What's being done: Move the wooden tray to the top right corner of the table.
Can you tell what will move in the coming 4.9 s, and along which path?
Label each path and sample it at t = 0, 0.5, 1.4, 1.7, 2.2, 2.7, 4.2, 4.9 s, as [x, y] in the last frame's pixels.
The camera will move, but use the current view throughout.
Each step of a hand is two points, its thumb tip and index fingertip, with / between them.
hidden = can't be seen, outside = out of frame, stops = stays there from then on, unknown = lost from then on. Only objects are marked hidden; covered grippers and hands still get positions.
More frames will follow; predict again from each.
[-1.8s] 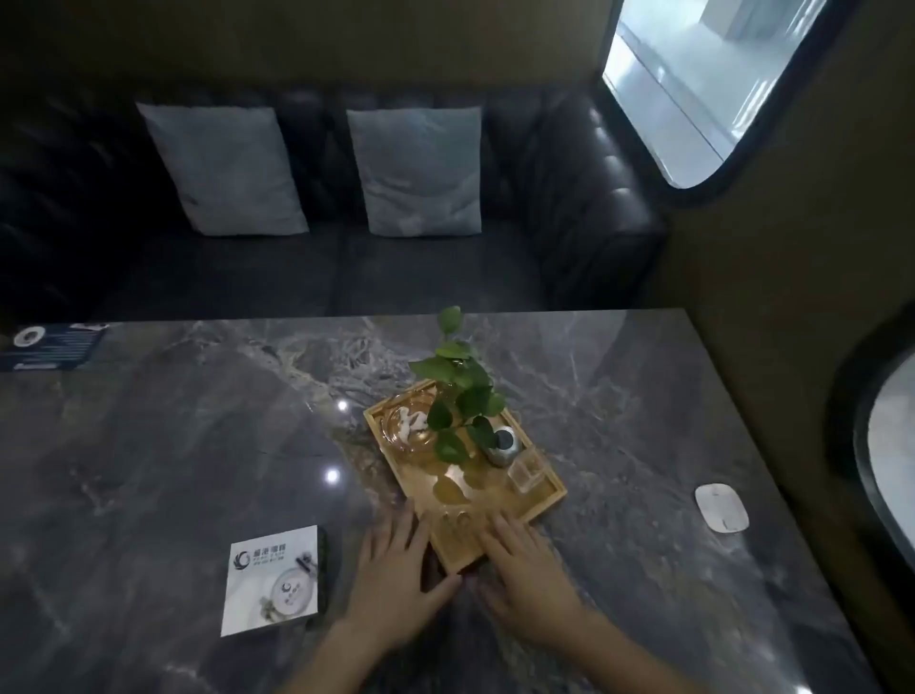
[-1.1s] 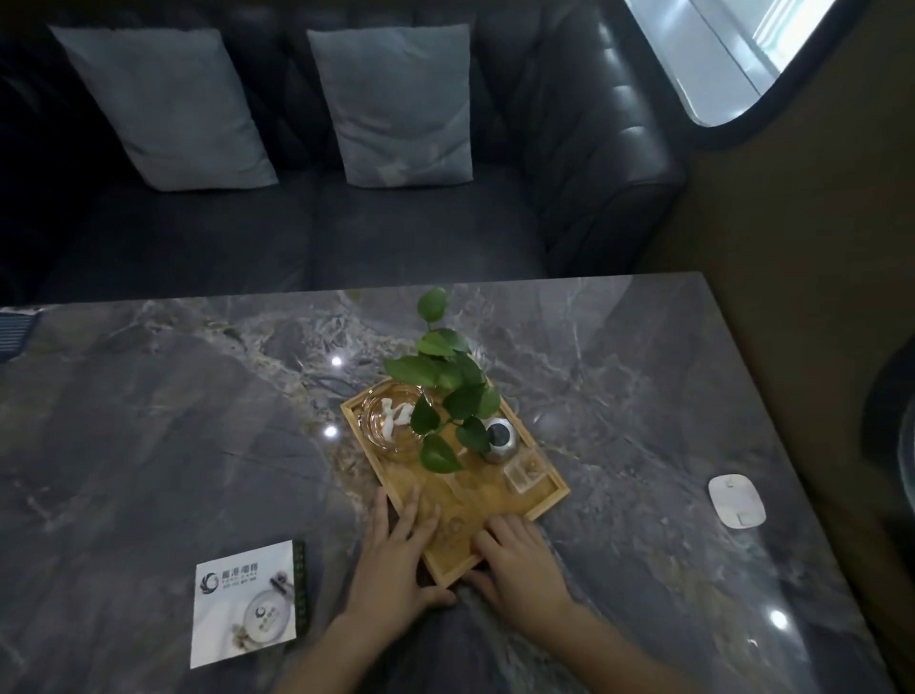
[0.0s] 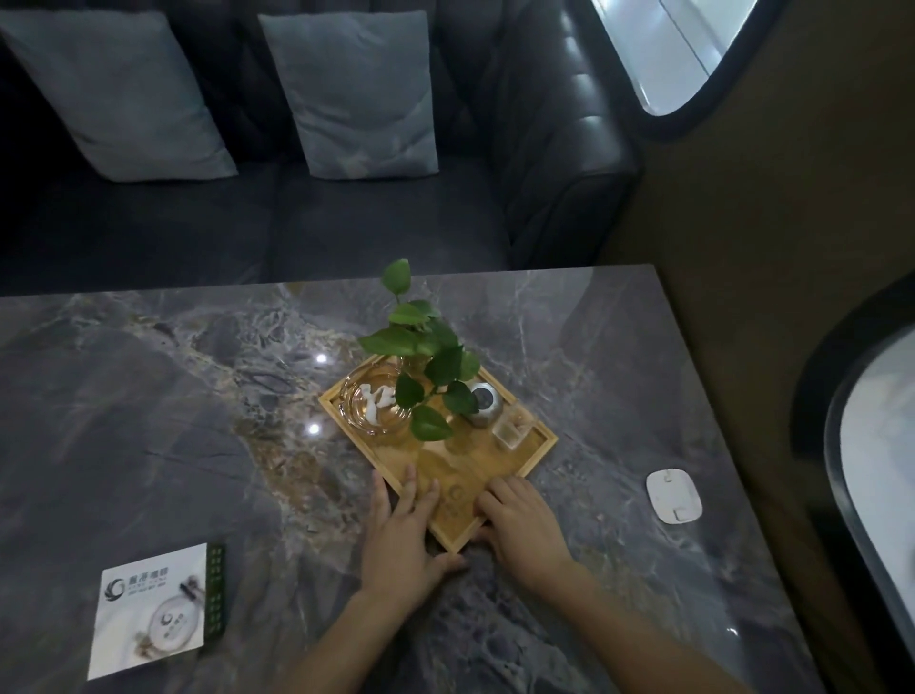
wooden tray with plant and small items: [437, 441] [467, 422] [525, 407] [529, 406] [526, 410] [524, 409] [602, 399] [615, 392]
left hand: [471, 553]/[436, 472] [517, 527]/[469, 456] [584, 505]/[531, 442] [586, 493]/[535, 445] [430, 395]/[423, 389] [430, 395]/[425, 387] [534, 327]/[525, 320] [564, 390]/[576, 383]
right hand: [473, 534]/[483, 521] [512, 513]/[522, 503] [579, 494]/[586, 476] [586, 492]/[587, 474] [635, 401]/[641, 398] [626, 398]/[629, 396] [699, 445]/[708, 451] [654, 477]/[656, 461]

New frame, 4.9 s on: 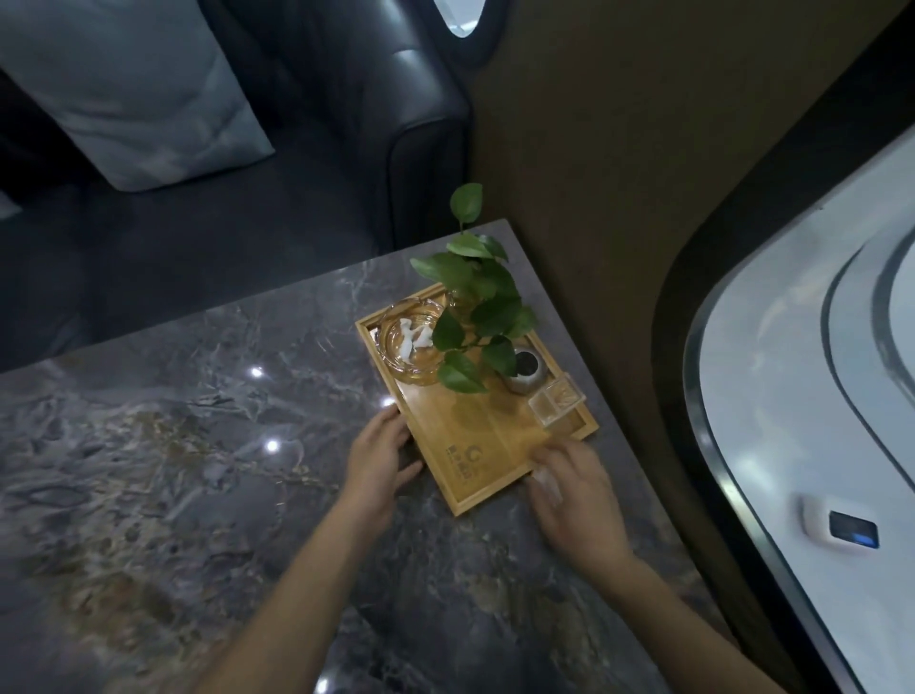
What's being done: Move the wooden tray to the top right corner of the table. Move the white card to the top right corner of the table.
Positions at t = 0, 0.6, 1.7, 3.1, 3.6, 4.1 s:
wooden tray with plant and small items: [475, 391] [486, 382] [507, 371] stops
left hand: [407, 412]/[419, 399] [428, 397]/[443, 392] [450, 434]/[441, 420] outside outside outside
right hand: [529, 480]/[530, 460] [506, 483]/[517, 472] [525, 505]/[525, 463] outside outside outside

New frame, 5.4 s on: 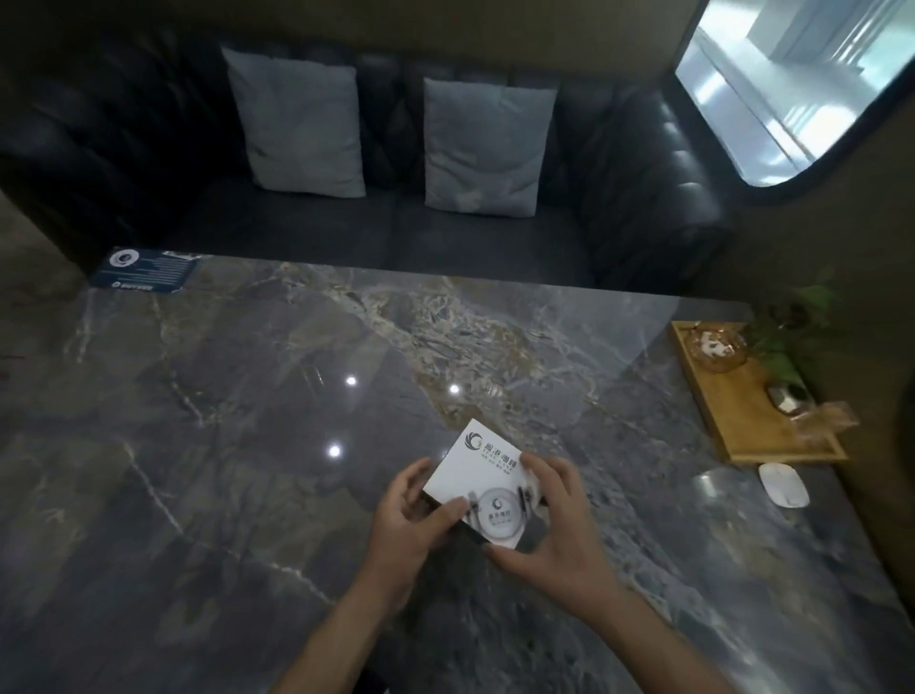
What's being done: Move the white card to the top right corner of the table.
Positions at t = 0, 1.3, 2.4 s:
white printed card box: [485, 484] [762, 545] [890, 558]
left hand: [472, 511]/[440, 467] [746, 555]/[717, 523] [878, 558]/[876, 533]
right hand: [485, 546]/[517, 457] [803, 590]/[763, 575] [890, 597]/[872, 601]

